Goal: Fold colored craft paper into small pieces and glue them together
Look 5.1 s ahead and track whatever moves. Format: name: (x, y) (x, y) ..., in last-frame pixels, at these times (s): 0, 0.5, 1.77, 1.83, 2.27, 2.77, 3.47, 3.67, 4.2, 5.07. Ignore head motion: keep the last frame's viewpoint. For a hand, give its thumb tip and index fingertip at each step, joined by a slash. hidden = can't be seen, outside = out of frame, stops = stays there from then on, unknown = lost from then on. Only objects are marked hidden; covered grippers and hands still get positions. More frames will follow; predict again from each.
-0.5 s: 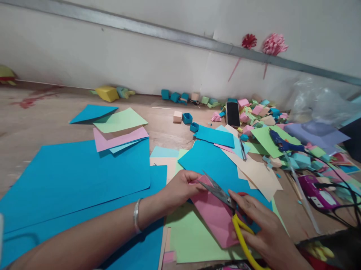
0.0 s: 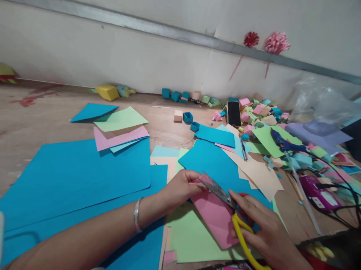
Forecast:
pink square of craft paper: (218, 215) (218, 215) (217, 215) (217, 215) (218, 215) (217, 200) (205, 170) (207, 172) (208, 177) (205, 185)
scissors with yellow and red handles: (236, 214) (236, 214) (236, 214) (236, 214) (238, 212) (283, 189) (287, 190) stops
left hand: (210, 192)/(216, 190) (213, 189)/(215, 191) (212, 189)/(206, 195) (212, 189)/(206, 195) (214, 188)/(209, 194) (211, 178)/(207, 183) (195, 161)/(193, 157) (193, 162)/(191, 165) (195, 166)/(194, 172) (184, 175)/(182, 180)
right hand: (243, 219)/(230, 193) (243, 218)/(229, 192) (235, 221)/(228, 195) (235, 222)/(228, 195) (237, 221)/(230, 195) (288, 192)/(284, 185) (221, 167)/(222, 170) (221, 164)/(221, 168) (222, 167)/(220, 171) (215, 169)/(214, 174)

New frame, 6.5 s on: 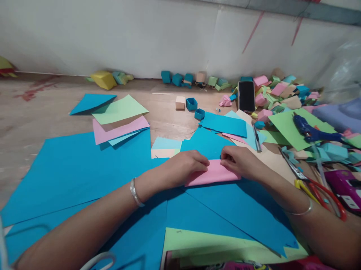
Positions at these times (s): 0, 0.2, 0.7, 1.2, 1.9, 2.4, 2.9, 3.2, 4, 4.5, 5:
pink square of craft paper: (214, 172) (214, 172) (214, 175) (215, 174) (217, 174) (215, 175) (216, 174) (214, 176) (209, 175) (212, 183) (206, 181)
left hand: (205, 171)/(209, 174) (209, 168)/(211, 170) (212, 178)/(215, 170) (210, 180)/(216, 170) (210, 184)/(216, 171) (210, 177)/(216, 171) (207, 178)/(217, 173) (205, 179)/(216, 172) (197, 151)/(204, 147) (198, 158)/(200, 145) (192, 162)/(197, 151)
right hand: (223, 161)/(225, 163) (223, 161)/(225, 164) (221, 167)/(223, 171) (242, 201)/(227, 190) (241, 198)/(248, 185) (206, 216)/(206, 185) (188, 218)/(190, 188) (201, 212)/(197, 186) (218, 165)/(213, 163) (233, 172)/(224, 173) (227, 187)/(221, 188)

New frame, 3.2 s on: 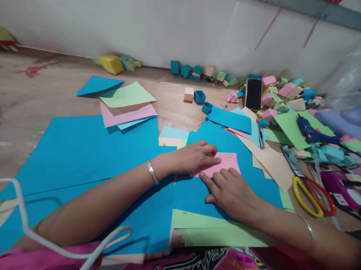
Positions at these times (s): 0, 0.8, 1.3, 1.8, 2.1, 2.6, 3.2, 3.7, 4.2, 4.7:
pink square of craft paper: (218, 166) (213, 165) (218, 171) (210, 169) (216, 156) (219, 152) (218, 156) (222, 154) (222, 160) (216, 162)
left hand: (209, 168)/(220, 163) (204, 140)/(211, 138) (204, 147)/(207, 136) (197, 152)/(203, 142) (192, 151)/(200, 153) (205, 124)/(215, 134) (212, 164)/(209, 168) (208, 149)/(207, 150) (209, 150)/(214, 152) (204, 152)/(206, 154)
right hand: (204, 198)/(201, 174) (221, 157)/(217, 155) (238, 162)/(231, 162) (231, 176)/(225, 177) (230, 158)/(235, 163) (236, 156)/(234, 155) (233, 158)/(233, 158) (236, 157)/(241, 140) (243, 153)/(239, 151) (232, 153)/(230, 156)

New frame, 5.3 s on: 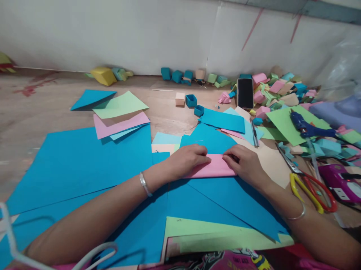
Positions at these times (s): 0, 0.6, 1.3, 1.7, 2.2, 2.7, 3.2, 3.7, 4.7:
pink square of craft paper: (213, 167) (215, 166) (216, 165) (217, 167) (211, 168) (212, 162) (212, 169) (211, 163) (209, 153)
left hand: (206, 162)/(211, 162) (213, 171)/(209, 164) (214, 184)/(213, 163) (212, 185)/(213, 162) (209, 166)/(213, 164) (205, 168)/(205, 167) (207, 162)/(214, 163) (206, 155)/(209, 142) (199, 149)/(205, 144)
right hand: (225, 156)/(225, 158) (225, 156)/(225, 159) (207, 209)/(212, 179) (234, 193)/(247, 187) (212, 208)/(204, 179) (196, 201)/(185, 178) (254, 187)/(252, 174) (220, 162)/(222, 161) (223, 160)/(214, 148)

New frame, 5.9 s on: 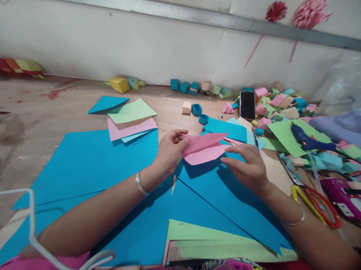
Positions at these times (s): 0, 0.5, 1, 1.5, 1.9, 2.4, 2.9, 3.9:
pink square of craft paper: (204, 148) (204, 156) (202, 160) (215, 160) stops
left hand: (191, 140)/(189, 133) (188, 140)/(183, 133) (187, 145)/(197, 132) (213, 190)/(202, 185) (212, 181)/(206, 180) (211, 179)/(208, 182) (210, 181)/(208, 183) (217, 201)/(212, 191)
right hand: (228, 161)/(220, 160) (225, 166)/(219, 170) (218, 181)/(213, 185) (216, 183)/(226, 183) (223, 171)/(228, 176) (223, 170)/(230, 174) stops

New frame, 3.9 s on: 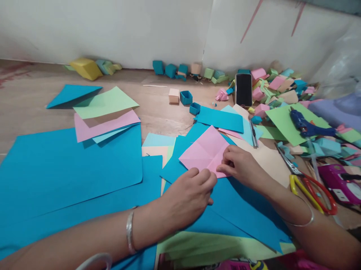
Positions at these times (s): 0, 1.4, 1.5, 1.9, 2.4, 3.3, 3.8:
left hand: (213, 202)/(207, 191) (199, 194)/(190, 202) (210, 194)/(195, 203) (208, 191)/(209, 167) (203, 175)/(200, 173) (206, 175)/(209, 168) (197, 178)/(205, 170)
right hand: (218, 166)/(227, 169) (234, 175)/(235, 171) (234, 174)/(235, 172) (248, 147)/(238, 147) (227, 170)/(222, 172) (220, 165)/(226, 168) (224, 180)/(225, 185)

